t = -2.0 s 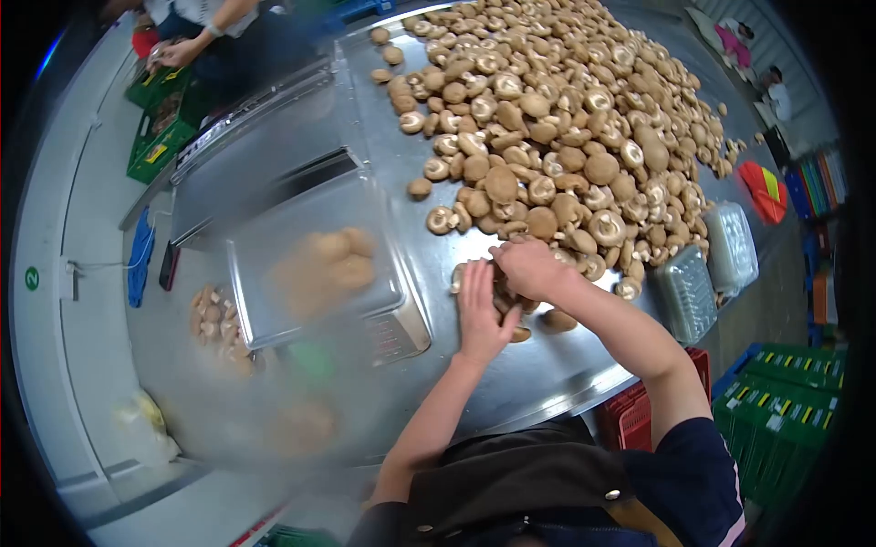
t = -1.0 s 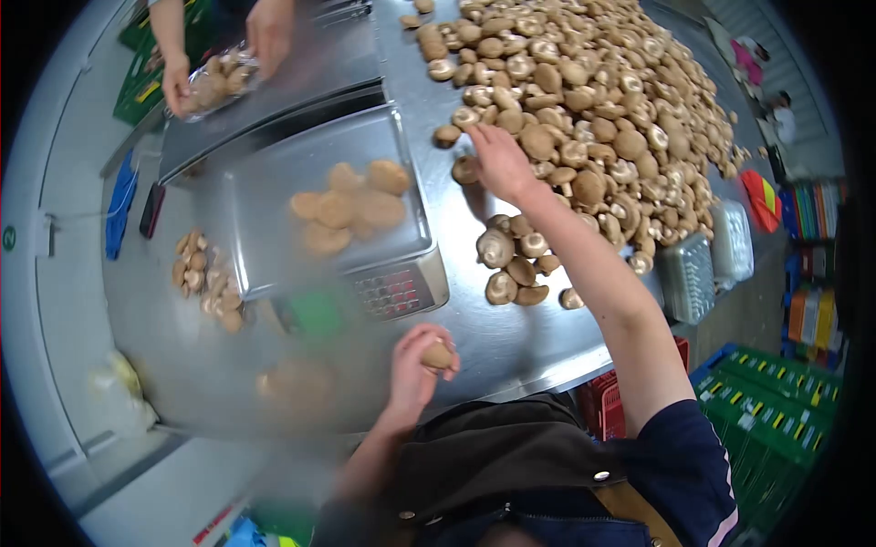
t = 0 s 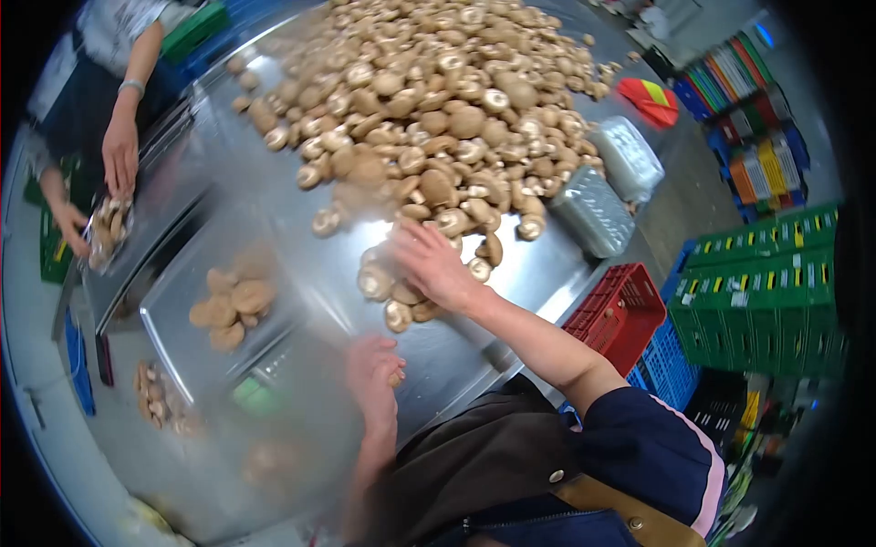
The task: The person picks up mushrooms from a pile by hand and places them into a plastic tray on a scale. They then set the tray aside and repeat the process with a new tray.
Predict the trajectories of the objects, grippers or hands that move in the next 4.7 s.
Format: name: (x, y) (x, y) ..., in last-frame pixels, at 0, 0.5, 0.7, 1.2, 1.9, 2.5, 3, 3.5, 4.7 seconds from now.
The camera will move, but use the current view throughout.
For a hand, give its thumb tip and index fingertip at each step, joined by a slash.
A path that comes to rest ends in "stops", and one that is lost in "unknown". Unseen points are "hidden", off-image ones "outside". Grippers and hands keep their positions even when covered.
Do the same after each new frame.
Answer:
clear plastic tray: hidden hidden hidden (604, 202) (610, 208) (449, 385) (433, 256) (439, 278) (457, 325)
small mushroom piece: hidden (560, 331) (648, 323) hidden hidden hidden hidden hidden hidden
left hand: (390, 359)/(378, 335) (513, 322)/(516, 307) (497, 329)/(483, 298) (444, 293)/(402, 275) (454, 319)/(427, 289) (406, 395)/(405, 391) (396, 255)/(394, 249) (405, 295)/(394, 286) (438, 305)/(416, 285)
right hand: (409, 272)/(389, 247) (544, 332)/(550, 306) (638, 328)/(659, 311) (604, 234)/(629, 209) (621, 235)/(631, 214) (485, 369)/(476, 353) (482, 272)/(474, 260) (491, 280)/(480, 267) (487, 282)/(479, 265)

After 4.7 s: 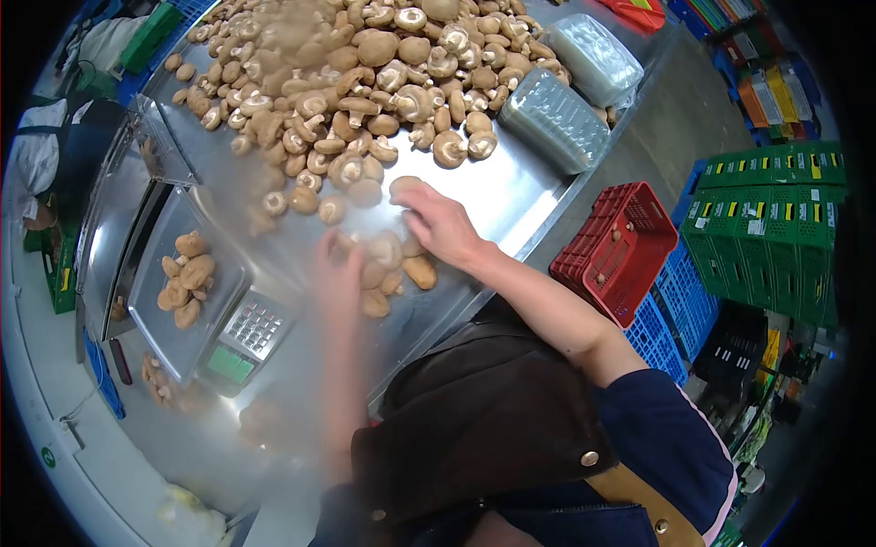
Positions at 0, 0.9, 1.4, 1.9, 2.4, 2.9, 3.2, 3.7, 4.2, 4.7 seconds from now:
clear plastic tray: (387, 268) (388, 270) (385, 271) (378, 271) (201, 296) (184, 298) stops
round brown mushroom: (405, 189) (433, 196) (447, 199) (440, 193) stops
white-stemmed mushroom: (331, 209) (331, 209) (331, 209) (331, 209) (331, 209) (321, 219) (338, 217) (309, 306) hidden hidden
left hand: (361, 249)/(337, 231) (392, 290)/(355, 258) (340, 301)/(314, 287) (341, 311)/(334, 297) (191, 345)/(184, 335) (220, 367)/(211, 360) (325, 325)/(333, 313) (283, 314)/(278, 294) (197, 258)/(180, 251) (205, 292)/(188, 279)
right hand: (413, 216)/(398, 199) (403, 244)/(387, 218) (453, 209)/(447, 179) (436, 259)/(428, 239) (229, 270)/(223, 255) (305, 231)/(285, 205) (331, 234)/(314, 212) (340, 318)/(316, 292) (351, 329)/(334, 320) (529, 135)/(543, 93)

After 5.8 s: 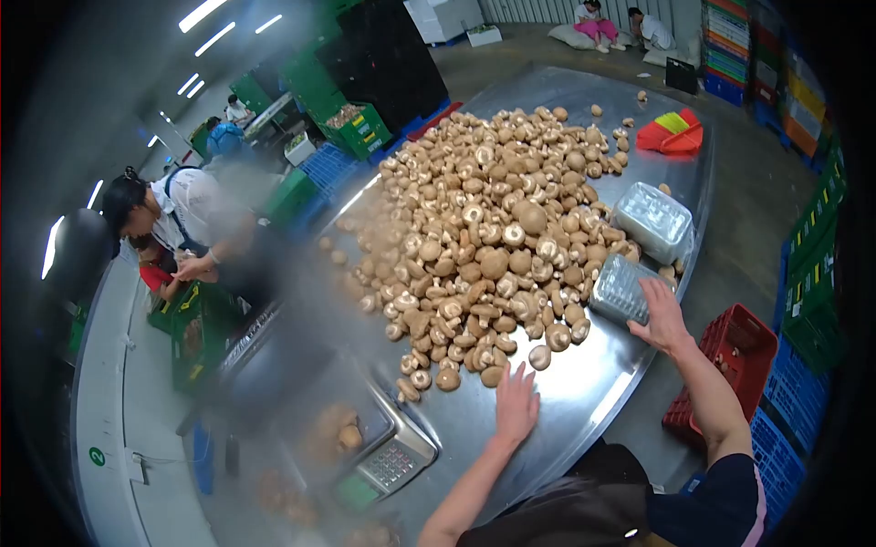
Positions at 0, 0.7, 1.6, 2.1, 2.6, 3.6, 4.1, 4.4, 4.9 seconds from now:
clear plastic tray: (626, 289) (549, 422) (538, 326) (538, 362) (503, 419) (497, 426) (497, 422) (498, 424) (437, 429)
large brown mushroom: hidden hidden hidden (484, 424) (484, 424) (484, 424) (520, 396) (522, 405) (462, 404)
tan mushroom: hidden hidden hidden (571, 334) (536, 390) (544, 377) (548, 370) stops
left hand: (536, 393)/(532, 369) (517, 426)/(523, 428) (513, 346)/(508, 340) (516, 399)/(511, 385) (477, 453)/(463, 439) (477, 458)/(463, 445) (477, 455)/(465, 444) (478, 457)/(466, 446) (423, 468)/(410, 454)
right hand: (634, 325)/(643, 281) (576, 398)/(574, 381) (561, 301)/(558, 304) (572, 355)/(567, 349) (548, 406)/(549, 390) (522, 394)/(515, 363) (519, 415)/(516, 378) (529, 398)/(530, 377) (460, 401)/(466, 379)

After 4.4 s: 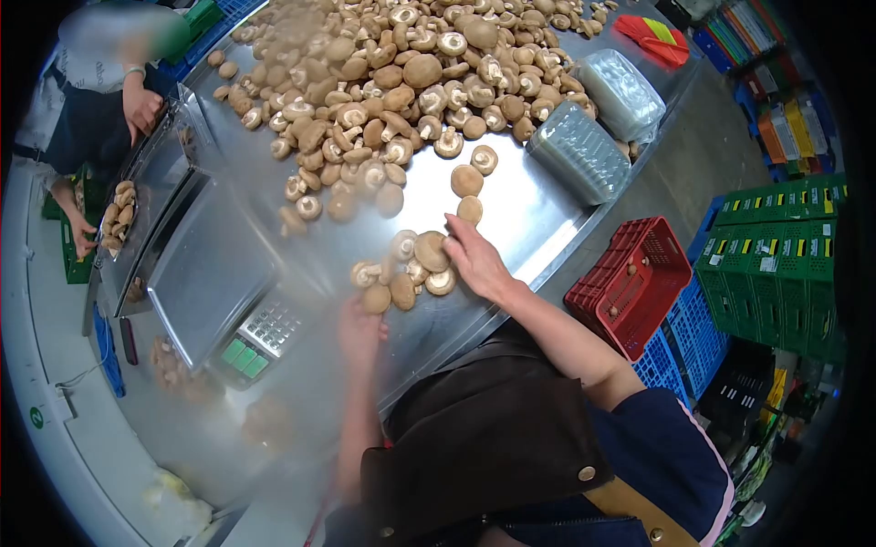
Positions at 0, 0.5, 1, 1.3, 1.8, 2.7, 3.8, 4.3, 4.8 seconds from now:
clear plastic tray: (402, 271) (328, 277) (210, 284) stops
clear plastic tray: hidden hidden hidden hidden (572, 153) (468, 281) (378, 195) (405, 264) (408, 269)
large brown mushroom: (433, 250) (361, 242) (211, 259) stops
left hand: (378, 313)/(364, 298) (313, 330)/(296, 311) (206, 334)/(194, 319) (194, 363)/(184, 355) (264, 334)/(259, 325) (413, 262)/(416, 254) (348, 213)/(351, 206) (403, 303)/(359, 273) (395, 298)/(352, 262)
right hand: (447, 242)/(449, 216) (359, 238)/(367, 207) (221, 263)/(218, 238) (351, 226)/(338, 216) (591, 180)/(600, 129) (501, 258)/(488, 250) (427, 187)/(424, 168) (457, 252)/(453, 227) (452, 245)/(449, 221)

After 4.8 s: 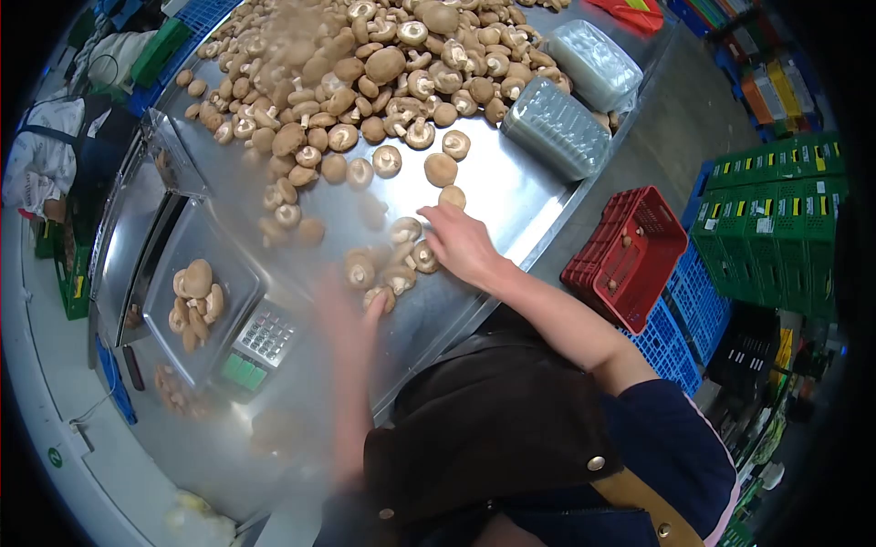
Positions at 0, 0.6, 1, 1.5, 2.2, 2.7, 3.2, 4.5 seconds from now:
clear plastic tray: (391, 265) (388, 268) (389, 265) (390, 260) (389, 263) (394, 263) (368, 294) (324, 309)
large brown mushroom: (197, 278) (197, 278) (197, 278) (197, 278) (197, 278) (197, 278) (197, 278) (178, 279)
large brown mushroom: hidden (410, 238) (405, 246) (411, 244) (413, 250) (417, 241) (397, 256) (348, 275)
left hand: (380, 297)/(332, 265) (397, 294)/(368, 262) (394, 280)/(365, 249) (391, 283)/(359, 256) (377, 290)/(341, 267) (362, 303)/(353, 289) (332, 344)/(323, 327) (197, 353)/(189, 341)
right hand: (431, 237)/(425, 213) (422, 269)/(412, 226) (412, 275)/(399, 232) (418, 262)/(413, 218) (424, 251)/(422, 212) (443, 256)/(433, 242) (416, 277)/(398, 256) (366, 302)/(348, 279)

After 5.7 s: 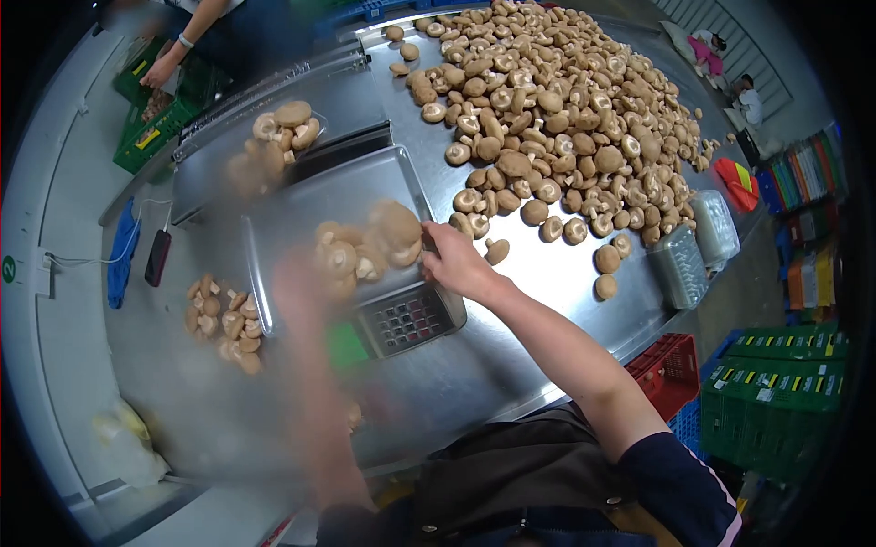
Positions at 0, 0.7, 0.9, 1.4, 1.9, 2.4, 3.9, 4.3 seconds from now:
large brown mushroom: (398, 226) (399, 223) (418, 208) (522, 240) (483, 231) (335, 237) hidden hidden
left hand: (296, 262)/(295, 249) (354, 277)/(331, 241) (351, 275)/(329, 242) (268, 311)/(257, 294) (340, 272)/(326, 249) (290, 272)/(291, 264) (537, 279)/(527, 253) (506, 213)/(482, 191)
right hand: (429, 254)/(421, 229) (402, 241)/(398, 197) (420, 222)/(418, 190) (524, 240)/(526, 224) (483, 244)/(486, 214) (356, 262)/(336, 220) (644, 282)/(650, 270) (617, 256)/(633, 240)

